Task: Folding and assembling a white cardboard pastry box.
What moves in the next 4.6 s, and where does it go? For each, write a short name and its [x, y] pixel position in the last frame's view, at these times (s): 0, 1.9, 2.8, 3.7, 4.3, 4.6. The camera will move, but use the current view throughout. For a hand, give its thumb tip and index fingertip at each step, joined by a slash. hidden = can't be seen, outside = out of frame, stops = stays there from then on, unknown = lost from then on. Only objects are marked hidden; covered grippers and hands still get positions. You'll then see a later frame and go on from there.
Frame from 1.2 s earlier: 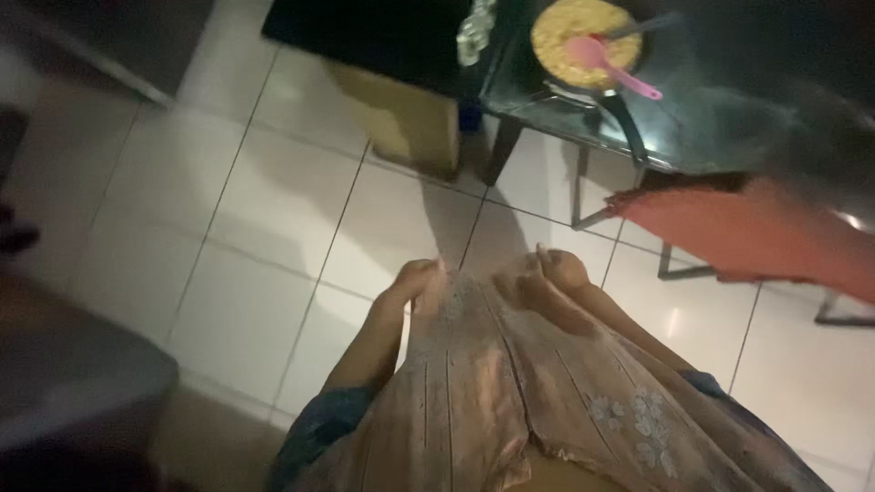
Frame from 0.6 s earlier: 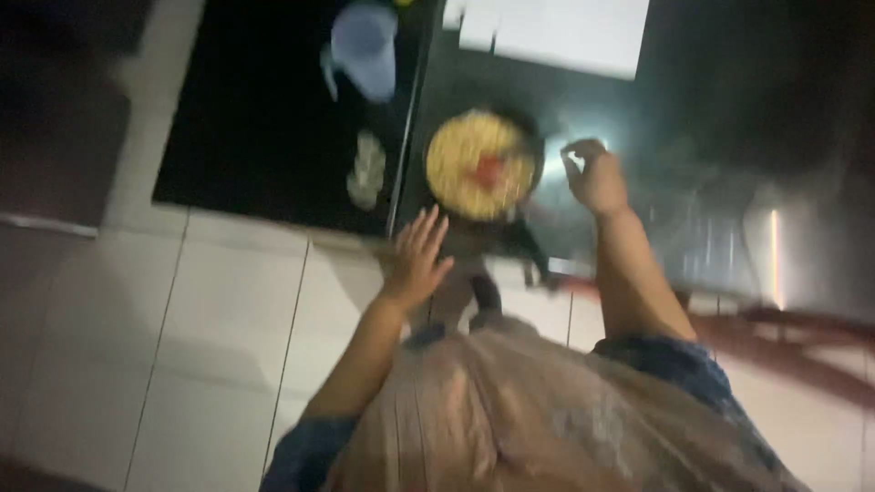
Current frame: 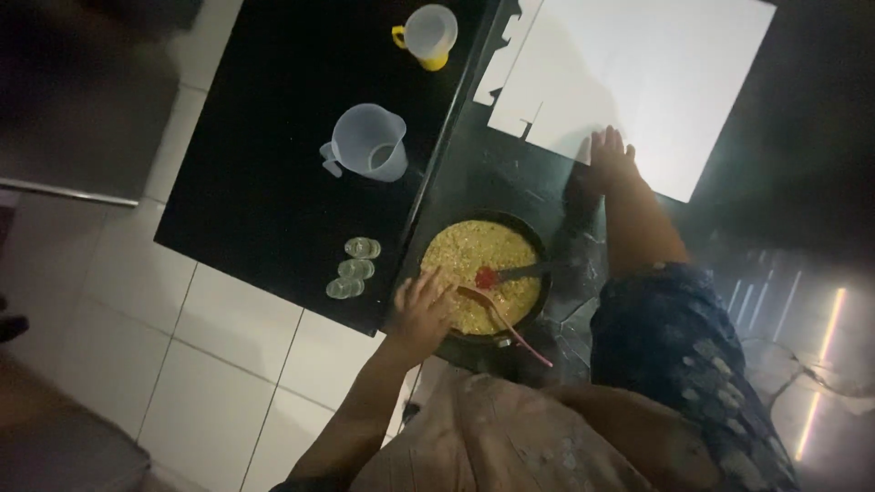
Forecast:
white cardboard pastry box with window: [626, 85] outside outside outside outside outside
left hand: [450, 313]/[450, 287] [494, 420]/[503, 369] outside outside outside outside
right hand: [584, 173]/[594, 123] outside outside outside outside outside

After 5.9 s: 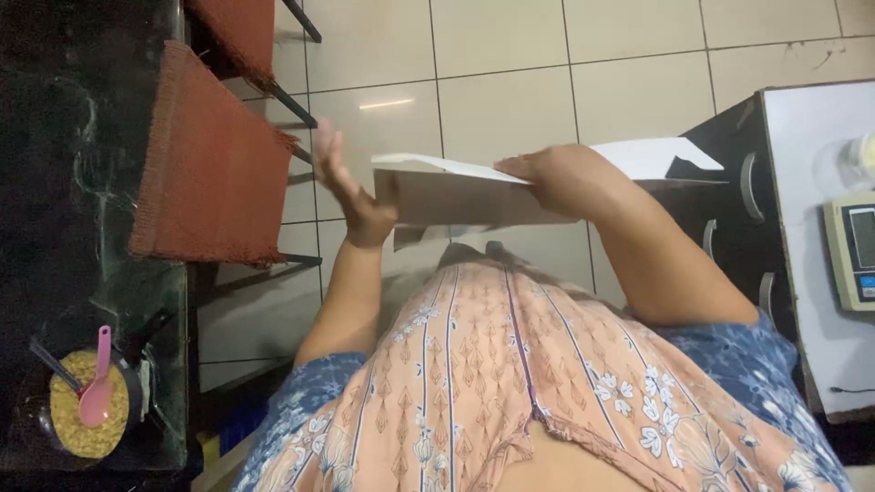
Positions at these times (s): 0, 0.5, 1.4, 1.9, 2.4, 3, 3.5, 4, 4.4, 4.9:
white cardboard pastry box with window: [513, 191] [492, 168] [496, 184] [505, 196] [474, 203] [543, 206] [531, 177] [524, 193] [533, 201] [509, 196]
left hand: [403, 163]/[339, 137] [458, 131]/[439, 138] [461, 178]/[409, 123] [471, 157]/[471, 158] [446, 208]/[358, 200] [490, 189]/[492, 180] [504, 153]/[504, 146] [441, 165]/[399, 152] [455, 177]/[463, 155] [535, 181]/[541, 177]
right hand: [529, 184]/[498, 168] [529, 126]/[551, 124] [519, 153]/[531, 149] [542, 159]/[540, 130] [532, 189]/[492, 187] [567, 148]/[577, 99] [647, 142]/[635, 152] [621, 148]/[633, 168] [698, 158]/[693, 160] [545, 182]/[535, 148]

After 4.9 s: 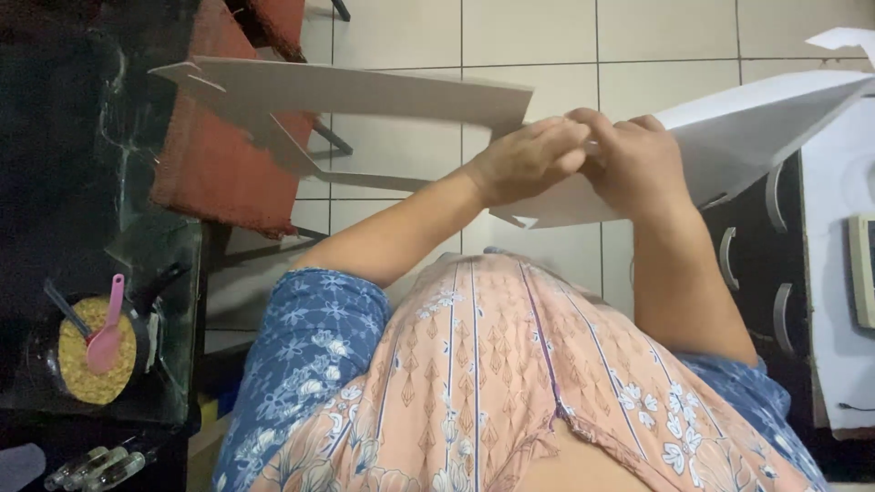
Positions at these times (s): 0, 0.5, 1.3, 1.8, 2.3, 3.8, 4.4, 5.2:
white cardboard pastry box with window: [540, 171] [543, 169] [562, 188] [586, 157] [564, 80] outside outside outside
left hand: [569, 157]/[577, 151] [506, 176]/[525, 98] [555, 196]/[545, 166] [538, 137]/[542, 138] [494, 43]/[481, 38] outside outside outside
right hand: [579, 160]/[572, 123] [594, 162]/[591, 152] [578, 188]/[577, 173] [627, 143]/[625, 138] [603, 51]/[605, 40] outside outside outside

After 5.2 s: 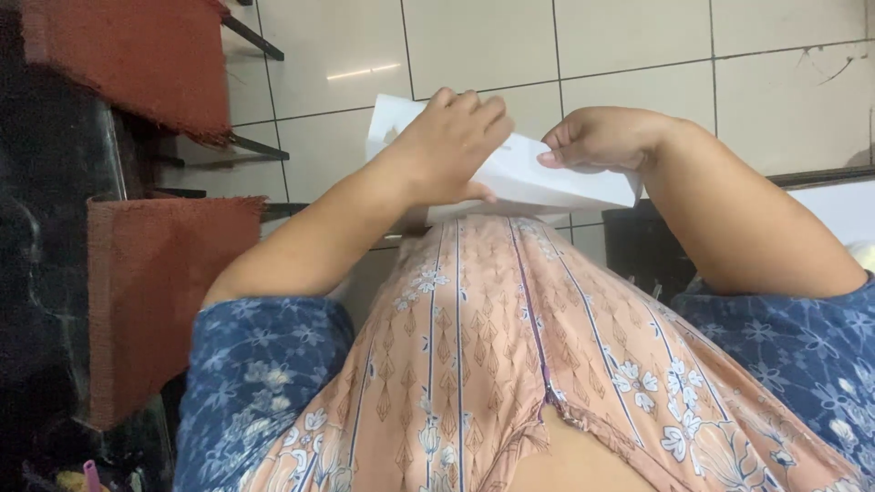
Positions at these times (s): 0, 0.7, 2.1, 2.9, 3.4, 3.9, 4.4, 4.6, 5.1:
white cardboard pastry box with window: [517, 175] [521, 156] [478, 130] [467, 163] [474, 166] [458, 199] [477, 197] [483, 192] [523, 183]
left hand: [495, 204]/[509, 124] [512, 134]/[490, 127] [434, 116]/[411, 119] [462, 127]/[435, 133] [466, 120]/[444, 134] [497, 160]/[472, 179] [485, 226]/[489, 175] [471, 198]/[480, 197] [513, 175]/[513, 163]
right hand: [538, 166]/[548, 182] [557, 98]/[587, 92] [626, 112]/[619, 52] [616, 168]/[622, 144] [621, 199]/[640, 192] [518, 228]/[533, 136] [560, 207]/[543, 196] [566, 196]/[552, 191] [562, 190]/[563, 140]

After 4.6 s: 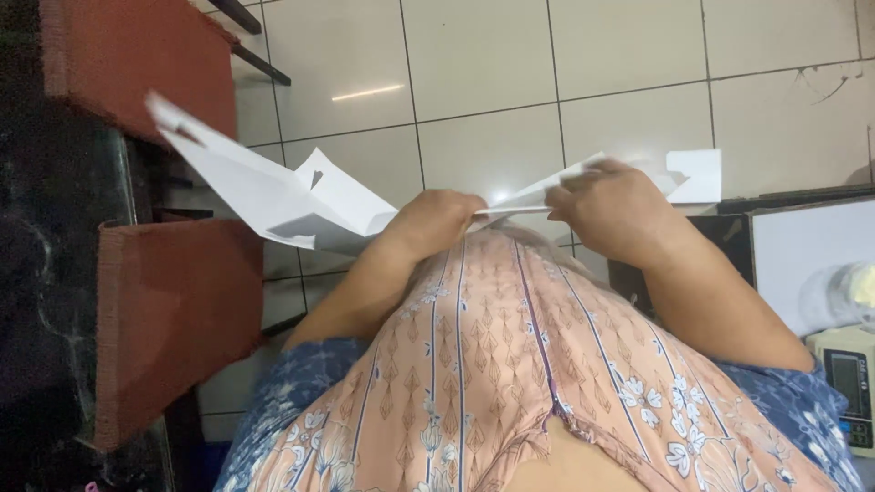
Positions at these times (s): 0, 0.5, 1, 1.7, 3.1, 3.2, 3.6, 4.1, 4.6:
white cardboard pastry box with window: [485, 212] [525, 203] [591, 177] [633, 144] [628, 157] [616, 163] [556, 183] [536, 203] [536, 166]
left hand: [474, 218]/[483, 217] [515, 195]/[515, 183] [528, 203]/[523, 138] [626, 112]/[621, 97] [590, 136]/[602, 133] [587, 149]/[606, 146] [510, 206]/[562, 130] [534, 199]/[522, 190] [461, 149]/[469, 141]
right hand: [567, 216]/[553, 210] [563, 210]/[562, 162] [680, 169]/[655, 162] [658, 116]/[653, 88] [640, 143]/[649, 115] [630, 148]/[652, 145] [589, 183]/[594, 183] [542, 199]/[545, 165] [595, 154]/[619, 162]

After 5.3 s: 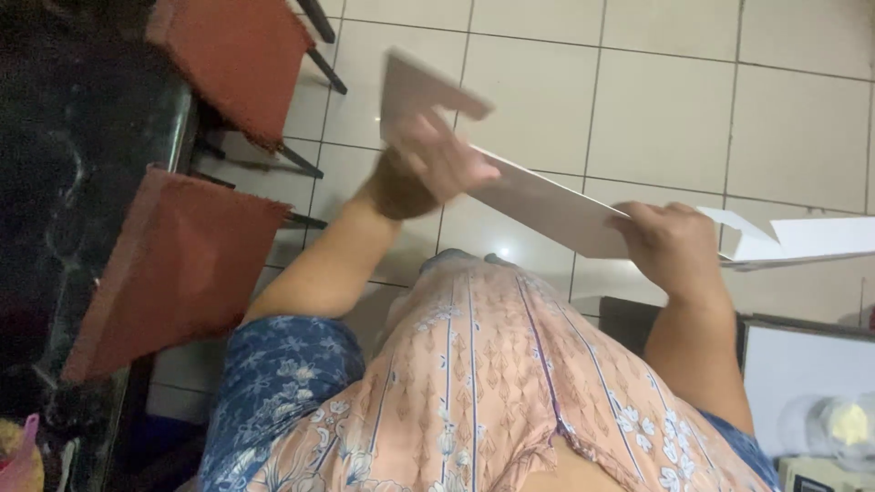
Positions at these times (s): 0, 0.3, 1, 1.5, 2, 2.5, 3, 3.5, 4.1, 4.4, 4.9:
white cardboard pastry box with window: [574, 212] [557, 227] [532, 160] [537, 220] [589, 173] [580, 166] [596, 206] [572, 217] [570, 234] [583, 204] [639, 237]
left hand: [492, 172]/[474, 138] [445, 182]/[458, 120] [438, 118]/[390, 36] [546, 202]/[552, 164] [425, 158]/[413, 155] [406, 150]/[439, 127] [463, 183]/[479, 163] [491, 269]/[532, 185] [473, 259]/[495, 206] [566, 347]/[624, 288] [670, 329]/[709, 333]
right hand: [614, 221]/[615, 217] [619, 223]/[632, 223] [633, 221]/[637, 215] [568, 209]/[589, 205] [704, 211]/[667, 189] [628, 207]/[632, 192] [605, 252]/[571, 240] [614, 248]/[580, 229] [663, 233]/[632, 202] [660, 210]/[623, 178] [844, 277]/[781, 241]

